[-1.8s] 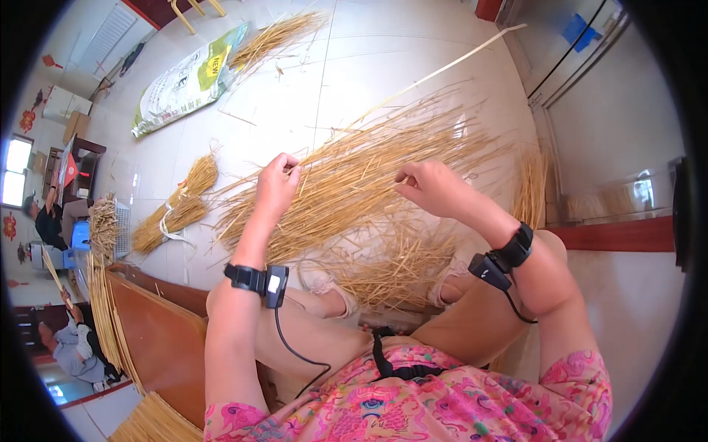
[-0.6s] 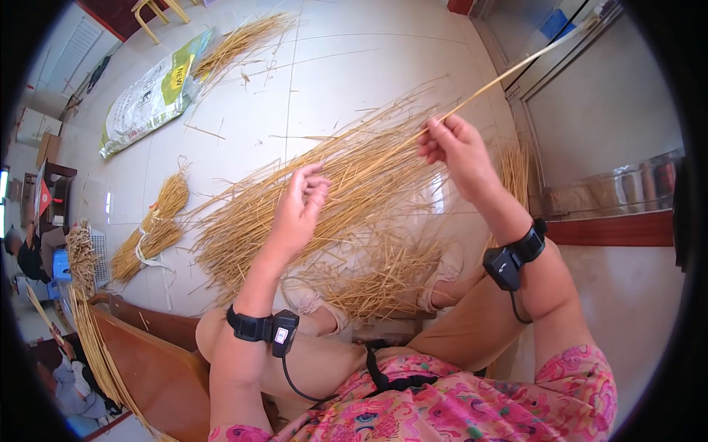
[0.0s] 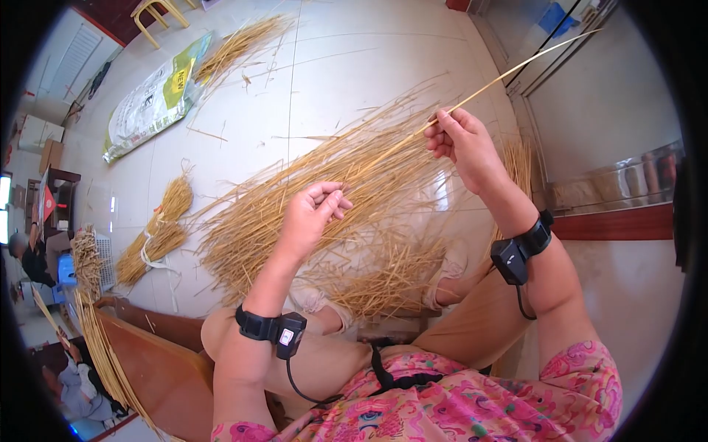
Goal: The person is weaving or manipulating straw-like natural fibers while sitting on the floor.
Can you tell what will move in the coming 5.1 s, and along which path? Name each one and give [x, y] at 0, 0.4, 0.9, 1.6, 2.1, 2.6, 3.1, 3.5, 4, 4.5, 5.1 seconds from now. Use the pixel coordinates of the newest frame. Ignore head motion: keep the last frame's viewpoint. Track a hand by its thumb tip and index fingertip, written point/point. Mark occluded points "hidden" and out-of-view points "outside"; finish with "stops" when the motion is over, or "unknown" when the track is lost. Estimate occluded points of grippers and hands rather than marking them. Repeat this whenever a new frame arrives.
long straw stalk: [448, 113] [445, 117] [452, 116] [439, 131] [447, 121] [449, 118] [447, 114] [428, 120] [441, 120] [450, 123] [472, 99]
left hand: [339, 192]/[345, 192] [301, 178]/[306, 177] [231, 176]/[236, 174] [378, 244]/[386, 247] [355, 225]/[362, 226] [312, 193]/[319, 195] [362, 231]/[366, 225] [369, 209]/[366, 205] [350, 195]/[355, 201] [304, 183]/[309, 186] [383, 264]/[387, 256]
right hand: [442, 112]/[434, 122] [449, 110]/[439, 122] [456, 109]/[445, 120] [446, 114]/[438, 127] [457, 105]/[447, 118] [457, 105]/[448, 118] [441, 114]/[434, 129] [394, 166]/[393, 179] [388, 174]/[384, 185] [398, 161]/[390, 171] [435, 119]/[426, 129]

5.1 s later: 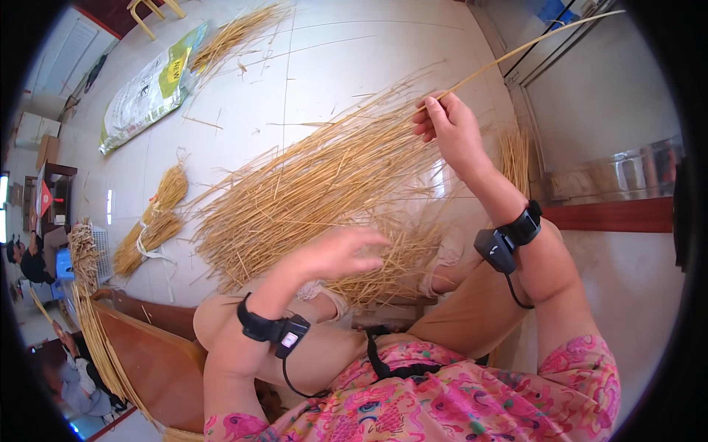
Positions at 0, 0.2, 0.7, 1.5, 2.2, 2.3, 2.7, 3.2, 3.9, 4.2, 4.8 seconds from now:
long straw stalk: [467, 80] [458, 84] [431, 94] [432, 93] [435, 96] [433, 96] [423, 99] stops
left hand: [377, 247]/[381, 239] [357, 208]/[355, 203] [348, 194]/[351, 188] [344, 195]/[345, 194] [353, 197]/[360, 198] [352, 199]/[356, 197] [354, 202]/[356, 201] [343, 201]/[346, 203] [355, 204]/[356, 204] [357, 206]/[358, 204] [350, 202]/[351, 200]
right hand: [429, 99]/[421, 109] [427, 102]/[417, 115] [412, 111]/[404, 124] [403, 123]/[398, 135] [427, 100]/[416, 115] [421, 104]/[413, 117] [401, 123]/[398, 136] [400, 130]/[392, 142] [408, 119]/[399, 132] [405, 121]/[405, 135] [402, 124]/[402, 136]

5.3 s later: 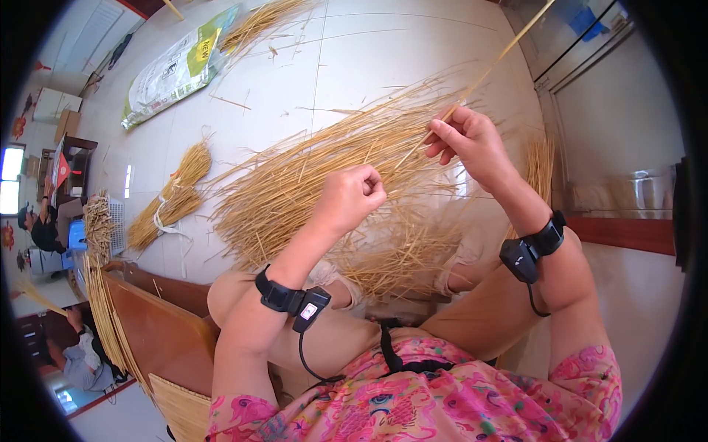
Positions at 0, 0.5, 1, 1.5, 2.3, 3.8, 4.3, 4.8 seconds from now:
long straw stalk: [464, 97] [477, 90] [523, 75] [526, 84] [455, 136] [486, 133] [498, 124] [504, 102]
left hand: [378, 186]/[377, 184] [365, 173]/[367, 173] [397, 233]/[400, 218] [362, 171]/[363, 168] [389, 162]/[387, 157] [362, 141]/[366, 153] [315, 123]/[328, 131] [351, 138]/[367, 150]
right hand: [434, 121]/[433, 130] [436, 116]/[431, 124] [455, 97]/[448, 103] [432, 120]/[427, 125] [412, 147]/[404, 155] [404, 154]/[402, 158] [424, 131]/[419, 139] [426, 125]/[420, 132]

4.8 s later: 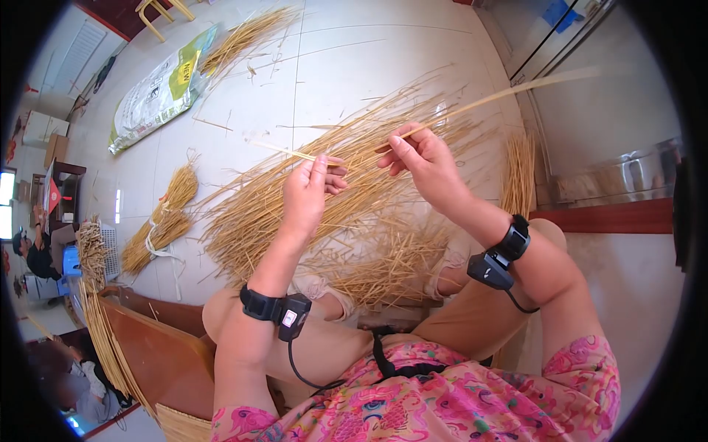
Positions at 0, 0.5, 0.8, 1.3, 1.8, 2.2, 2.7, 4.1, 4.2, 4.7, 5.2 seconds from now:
long straw stalk: [470, 106] [460, 100] [458, 82] [464, 66] [576, 145] hidden hidden hidden hidden hidden hidden
short thin straw piece: [313, 158] [312, 158] [339, 171] [294, 155] [311, 170] [321, 177] [328, 165] [348, 185] [347, 186] [408, 174] [425, 157]
left hand: [324, 156]/[341, 166] [327, 157]/[343, 161] [343, 166]/[353, 168] [295, 148]/[311, 154] [294, 147]/[309, 147] [310, 147]/[325, 148] [322, 146]/[343, 153] [350, 183]/[349, 188] [344, 177]/[342, 182] [362, 256]/[360, 244] [383, 218]/[395, 220]
right hand: [394, 137]/[389, 144] [394, 134]/[388, 139] [396, 130]/[387, 138] [439, 95]/[430, 104] [569, 214]/[571, 216] [525, 315]/[525, 316] [479, 195]/[468, 187] [362, 195]/[359, 194] [361, 196]/[356, 195] [418, 108]/[409, 117] [459, 84]/[451, 87]

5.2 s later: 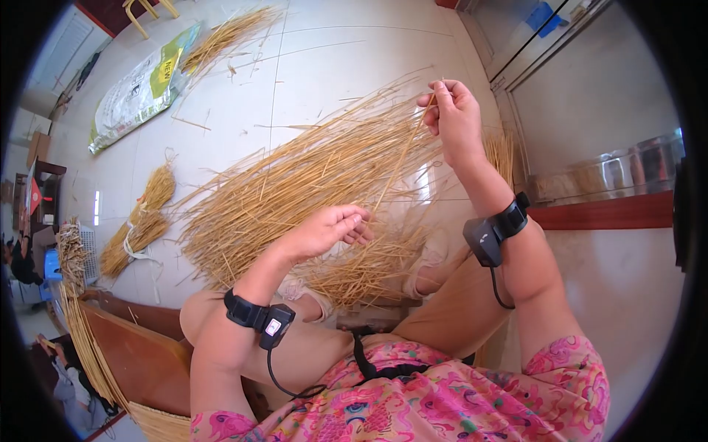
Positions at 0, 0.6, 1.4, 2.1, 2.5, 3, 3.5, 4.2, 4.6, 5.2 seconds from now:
short thin straw piece: [403, 155] [377, 116] hidden hidden hidden hidden hidden hidden hidden hidden
long straw stalk: hidden hidden hidden hidden hidden hidden hidden [283, 168] [213, 179] [119, 192]
left hand: [360, 216]/[372, 219] [352, 202]/[355, 187] [280, 234]/[278, 228] [270, 207]/[269, 203] [278, 206]/[278, 204] [259, 188]/[256, 184] [281, 201]/[283, 197] [266, 186]/[267, 183] [203, 184]/[204, 181] [111, 198]/[110, 194]
right hand: [438, 83]/[430, 86] [364, 153]/[362, 164] [519, 275]/[524, 264] [437, 142]/[432, 142] [363, 198]/[367, 194] [366, 189]/[370, 184] [377, 189]/[384, 182] [386, 172]/[391, 168] [397, 174]/[404, 170] [406, 173]/[413, 167]

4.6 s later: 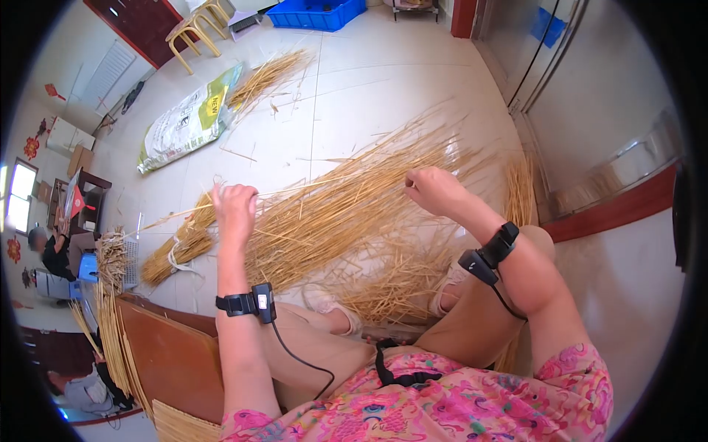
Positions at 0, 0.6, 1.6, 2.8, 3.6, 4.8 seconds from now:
long straw stalk: [260, 194] [179, 197] [461, 103] [447, 105] [454, 114] [438, 126]
left hand: [252, 198]/[253, 195] [172, 201]/[171, 198] [355, 190]/[351, 174] [365, 201]/[368, 200] [361, 189]/[364, 192] [357, 209]/[359, 206]
right hand: [408, 190]/[415, 187] [417, 190]/[424, 185] [404, 137]/[401, 144] [382, 179]/[382, 183] [375, 194]/[375, 194] [399, 160]/[400, 166]

